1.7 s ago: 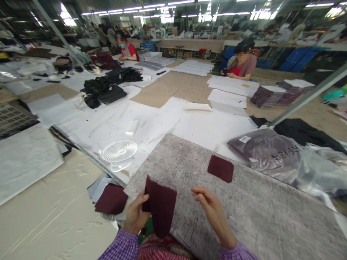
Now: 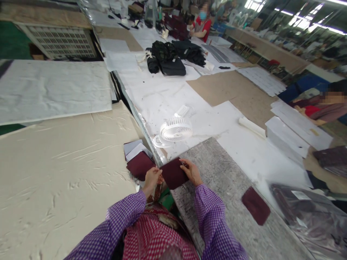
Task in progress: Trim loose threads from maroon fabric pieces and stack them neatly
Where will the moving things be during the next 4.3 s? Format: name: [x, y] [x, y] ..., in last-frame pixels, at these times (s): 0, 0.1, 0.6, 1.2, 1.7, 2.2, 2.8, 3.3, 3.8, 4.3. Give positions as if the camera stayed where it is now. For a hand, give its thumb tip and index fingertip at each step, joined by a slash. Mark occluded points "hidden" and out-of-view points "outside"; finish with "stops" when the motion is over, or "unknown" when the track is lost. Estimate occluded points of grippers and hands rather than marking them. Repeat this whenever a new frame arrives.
small stack of maroon fabric pieces: [174, 173] [174, 175] [174, 174] [174, 173] [175, 174] [178, 176] [179, 176] [181, 178] [176, 175] [178, 175]
left hand: [164, 170]/[161, 172] [164, 171]/[162, 174] [163, 169]/[163, 172] [163, 170]/[163, 172] [163, 170]/[163, 173] [168, 172]/[179, 166] [171, 171]/[179, 160] [173, 176]/[179, 160] [172, 160]/[175, 156] [178, 157]/[179, 159]
right hand: [181, 166]/[179, 161] [182, 168]/[179, 164] [183, 165]/[180, 163] [183, 165]/[180, 163] [182, 165]/[179, 163] [182, 166]/[179, 162] [184, 172]/[189, 163] [189, 177]/[191, 168] [181, 176]/[178, 170] [179, 179]/[178, 173]

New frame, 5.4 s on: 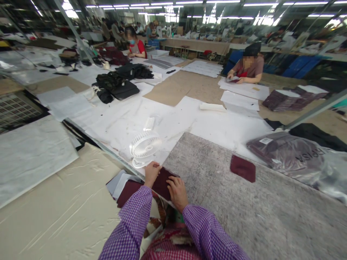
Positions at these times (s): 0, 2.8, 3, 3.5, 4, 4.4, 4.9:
rounded maroon fabric piece: [243, 168] [242, 170] [213, 177] [175, 192] [165, 189] [164, 186] [164, 185]
right hand: [169, 186]/[166, 181] [239, 161]/[240, 161] [222, 168]/[221, 167] [187, 169]/[181, 169] [170, 177]/[168, 176] [171, 173]/[168, 173] [170, 172]/[167, 173]

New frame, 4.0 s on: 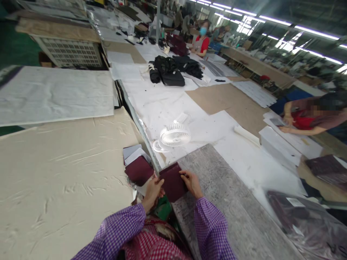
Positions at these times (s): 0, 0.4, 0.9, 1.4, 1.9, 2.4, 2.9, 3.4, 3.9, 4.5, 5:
maroon fabric piece: [139, 170] [139, 170] [139, 170] [139, 170] [139, 170] [139, 170] [139, 170] [141, 171] [142, 171] [140, 171] [162, 190]
left hand: [165, 179]/[163, 183] [165, 177]/[163, 184] [165, 176]/[163, 184] [165, 176]/[162, 183] [166, 176]/[161, 183] [157, 175]/[158, 181] [131, 175]/[126, 168] [130, 173]/[129, 167] [130, 174]/[132, 167] [133, 170]/[133, 168] [155, 186]/[154, 182]
right hand: [182, 176]/[179, 173] [183, 173]/[179, 171] [182, 172]/[178, 171] [182, 172]/[178, 170] [183, 177]/[182, 171] [162, 181]/[167, 169] [170, 178]/[171, 167] [167, 180]/[170, 168] [169, 179]/[172, 167] [168, 185]/[167, 177] [172, 180]/[172, 186]

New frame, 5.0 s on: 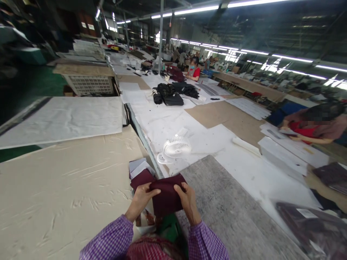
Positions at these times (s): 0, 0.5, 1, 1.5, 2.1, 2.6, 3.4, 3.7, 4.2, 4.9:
maroon fabric piece: [167, 196] [170, 197] [168, 196] [168, 196] [166, 195] [156, 182] [167, 190] [164, 196] [168, 195] [167, 200]
left hand: [161, 190]/[160, 188] [167, 190]/[164, 186] [163, 190]/[164, 179] [167, 186]/[168, 179] [165, 187]/[167, 181] [154, 173]/[154, 168] [164, 187]/[166, 181] [163, 181]/[164, 177] [168, 187]/[170, 180] [166, 188]/[165, 184]
right hand: [176, 184]/[176, 190] [181, 189]/[181, 190] [177, 192]/[175, 188] [177, 194]/[179, 178] [176, 187]/[173, 186] [169, 185]/[166, 190] [177, 179]/[172, 177] [172, 183]/[176, 190] [174, 185]/[174, 191] [177, 189]/[179, 195]

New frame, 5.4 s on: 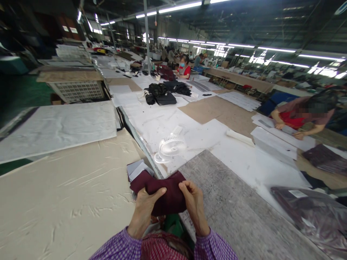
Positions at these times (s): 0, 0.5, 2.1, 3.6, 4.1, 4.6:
maroon fabric piece: [168, 196] [165, 193] [188, 206] [177, 188] stops
left hand: [167, 187]/[164, 183] [165, 187]/[161, 181] [164, 190]/[166, 199] unknown
right hand: [180, 183]/[180, 189] [177, 183]/[181, 189] [190, 187]/[191, 177] [183, 179]/[184, 174] [183, 178]/[187, 174] [175, 190]/[176, 182]

